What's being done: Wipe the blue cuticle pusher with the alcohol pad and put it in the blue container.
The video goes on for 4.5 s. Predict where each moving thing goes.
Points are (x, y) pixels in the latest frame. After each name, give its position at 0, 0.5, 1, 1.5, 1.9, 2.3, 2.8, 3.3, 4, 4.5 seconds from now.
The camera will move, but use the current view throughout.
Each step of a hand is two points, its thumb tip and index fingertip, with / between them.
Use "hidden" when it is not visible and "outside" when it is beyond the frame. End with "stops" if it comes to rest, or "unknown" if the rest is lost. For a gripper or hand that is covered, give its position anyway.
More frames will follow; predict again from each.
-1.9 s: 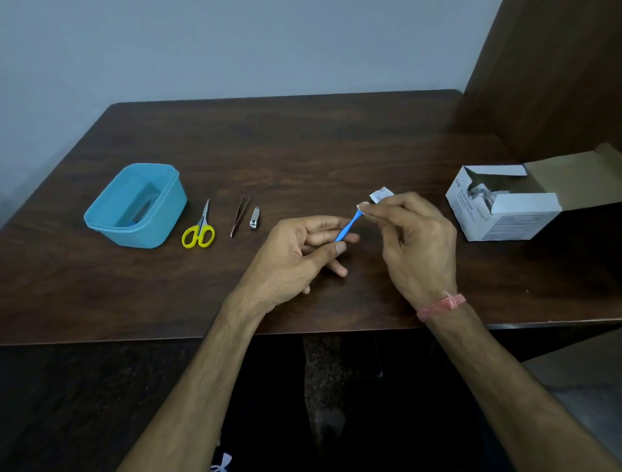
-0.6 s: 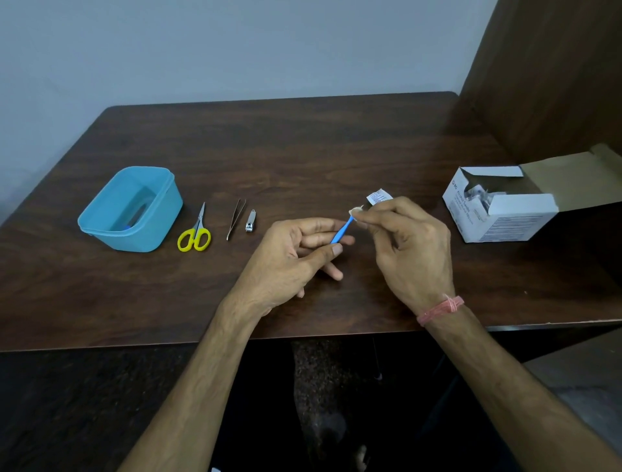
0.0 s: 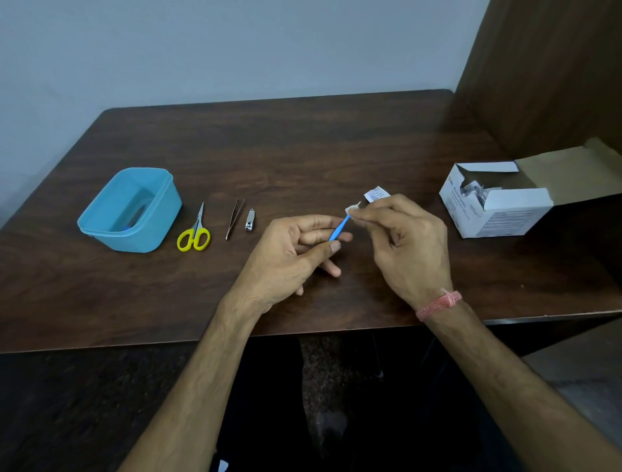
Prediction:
small white alcohol pad: (351, 209) (355, 208) (351, 211) (353, 211) (351, 211) (348, 214) (350, 214) (346, 217) (343, 220) (338, 225)
left hand: (334, 243)/(340, 222) (333, 244)/(341, 223) (334, 243)/(342, 223) (335, 243)/(345, 224) (333, 242)/(345, 225) (332, 239)/(347, 223) (334, 245)/(342, 225) (336, 247)/(341, 225) (338, 247)/(329, 199) (339, 247)/(327, 199)
right hand: (372, 217)/(356, 207) (373, 217)/(356, 207) (372, 219)/(355, 209) (372, 219)/(356, 211) (367, 219)/(354, 211) (365, 219)/(352, 211) (367, 220)/(352, 212) (372, 222)/(350, 214) (369, 224)/(347, 220) (368, 227)/(343, 222)

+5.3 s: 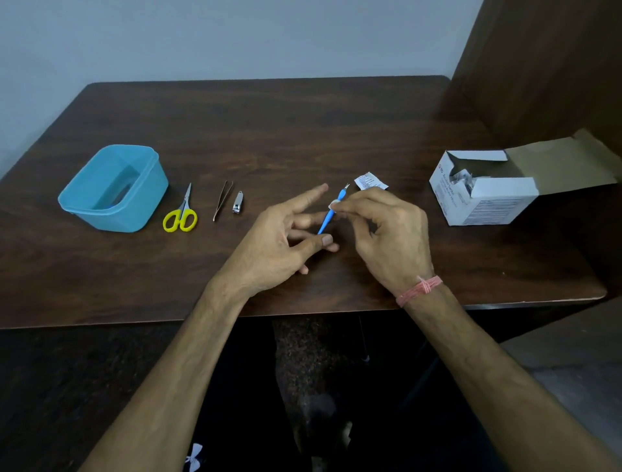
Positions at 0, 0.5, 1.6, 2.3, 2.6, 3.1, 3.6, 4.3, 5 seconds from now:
small white alcohol pad: (333, 204) (329, 209) (320, 218) (311, 232) (312, 228) (323, 212) (339, 197) (338, 197) (347, 192)
left hand: (328, 238)/(322, 183) (321, 238)/(318, 182) (318, 248)/(312, 188) (313, 255)/(317, 191) (311, 252)/(325, 196) (313, 236)/(325, 195) (317, 226)/(338, 199) (315, 222)/(337, 207) (311, 224)/(341, 210)
right hand: (360, 210)/(336, 203) (355, 213)/(332, 208) (345, 222)/(322, 220) (337, 229)/(314, 232) (337, 226)/(315, 227) (352, 216)/(326, 212) (362, 202)/(344, 194) (357, 200)/(343, 193) (363, 199)/(352, 190)

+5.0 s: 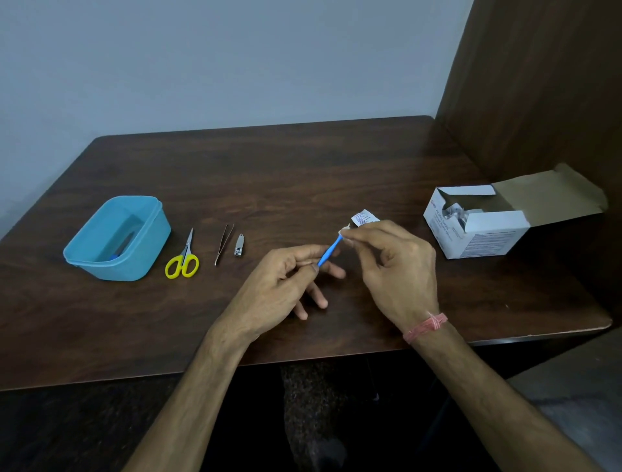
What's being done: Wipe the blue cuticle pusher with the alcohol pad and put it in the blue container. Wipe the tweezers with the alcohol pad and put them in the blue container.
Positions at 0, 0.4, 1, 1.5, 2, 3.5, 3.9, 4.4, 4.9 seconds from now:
blue cuticle pusher: (332, 247) (334, 244) (335, 245) (334, 247) (327, 231) hidden (131, 238) stops
small white alcohol pad: (344, 232) (369, 220) (366, 223) (351, 226) (352, 228) (289, 252) (292, 249) (312, 248) (358, 238)
metal tweezers: (224, 244) (224, 244) (224, 244) (224, 244) (224, 244) (224, 244) (223, 240) (248, 238) (343, 248)
left hand: (311, 264)/(339, 249) (316, 265)/(332, 244) (316, 265)/(333, 245) (313, 261)/(337, 251) (306, 246)/(318, 245) (174, 229)/(165, 236) (220, 253)/(208, 246) (236, 260)/(240, 265) (329, 256)/(331, 257)
right hand: (360, 238)/(349, 230) (374, 225)/(372, 220) (371, 230)/(368, 223) (356, 234)/(356, 227) (358, 234)/(358, 228) (292, 255)/(291, 252) (297, 253)/(297, 250) (315, 257)/(313, 243) (388, 242)/(369, 227)

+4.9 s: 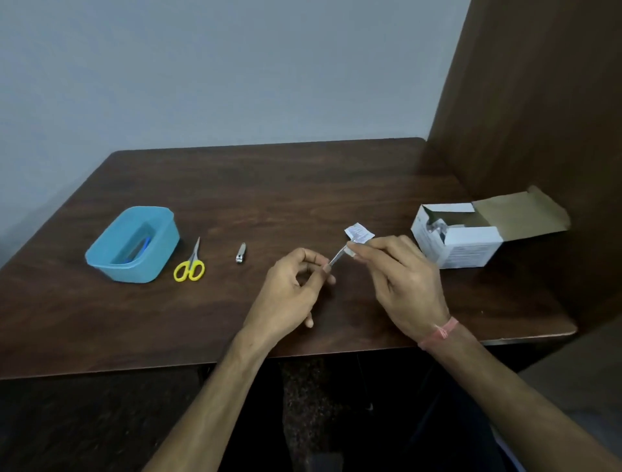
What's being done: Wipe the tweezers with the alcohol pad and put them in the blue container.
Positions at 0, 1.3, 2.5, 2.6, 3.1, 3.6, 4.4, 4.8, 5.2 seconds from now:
small white alcohol pad: (349, 249) (378, 235) (342, 260) (345, 258) (358, 249) (349, 254) (354, 251) stops
left hand: (323, 265)/(325, 266) (321, 269)/(330, 272) (328, 273)/(336, 274) (329, 274)/(336, 273) (329, 278)/(333, 274) (327, 275)/(336, 278) stops
right hand: (376, 253)/(359, 240) (393, 244)/(381, 233) (364, 265)/(348, 254) (366, 261)/(352, 250) (368, 255)/(361, 246) (364, 259)/(356, 249) (365, 258)/(358, 252) stops

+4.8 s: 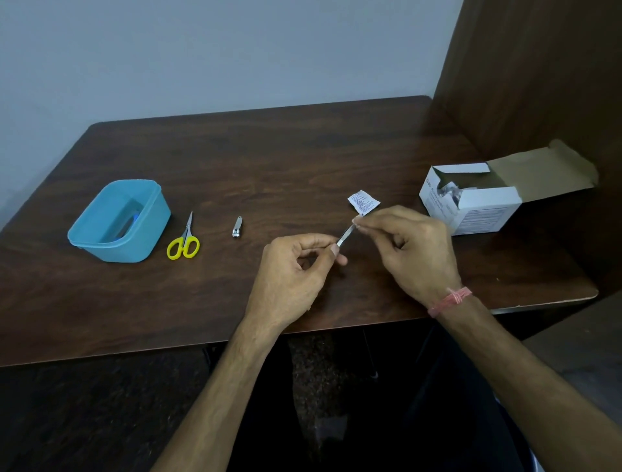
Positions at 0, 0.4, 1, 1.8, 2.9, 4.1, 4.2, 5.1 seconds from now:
small white alcohol pad: (357, 221) (360, 219) (351, 225) (356, 223) (372, 210) (347, 234) stops
right hand: (370, 226)/(364, 219) (373, 224)/(366, 217) (369, 227)/(359, 220) (371, 227)/(362, 222) (383, 219)/(378, 213) (375, 235)/(352, 230) stops

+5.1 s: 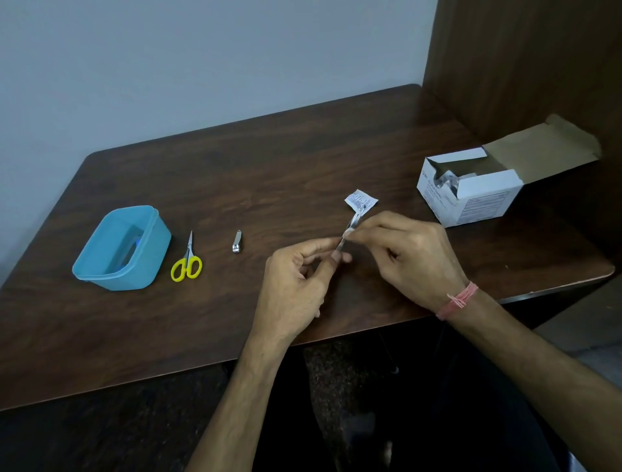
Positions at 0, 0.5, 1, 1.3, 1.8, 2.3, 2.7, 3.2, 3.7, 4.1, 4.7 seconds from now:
small white alcohol pad: (348, 234) (354, 226) (357, 223) (354, 226) (353, 227) (348, 233) (346, 247) (354, 233) (355, 231) (361, 221) (360, 222)
left hand: (332, 251)/(346, 242) (329, 258)/(343, 250) (330, 260)/(345, 251) (331, 259)/(344, 251) (330, 259)/(340, 251) (330, 259)/(344, 250) (335, 260)/(350, 252) (338, 259)/(348, 249) (338, 263)/(347, 257) (344, 263)/(348, 257) (333, 256)/(342, 248)
right hand: (373, 233)/(352, 230) (365, 230)/(359, 226) (366, 228)/(360, 224) (367, 229)/(358, 224) (365, 232)/(355, 226) (360, 240)/(352, 234) (358, 246)/(349, 247) (362, 240)/(358, 233) (359, 240)/(358, 226) (367, 229)/(364, 217) (366, 229)/(363, 221)

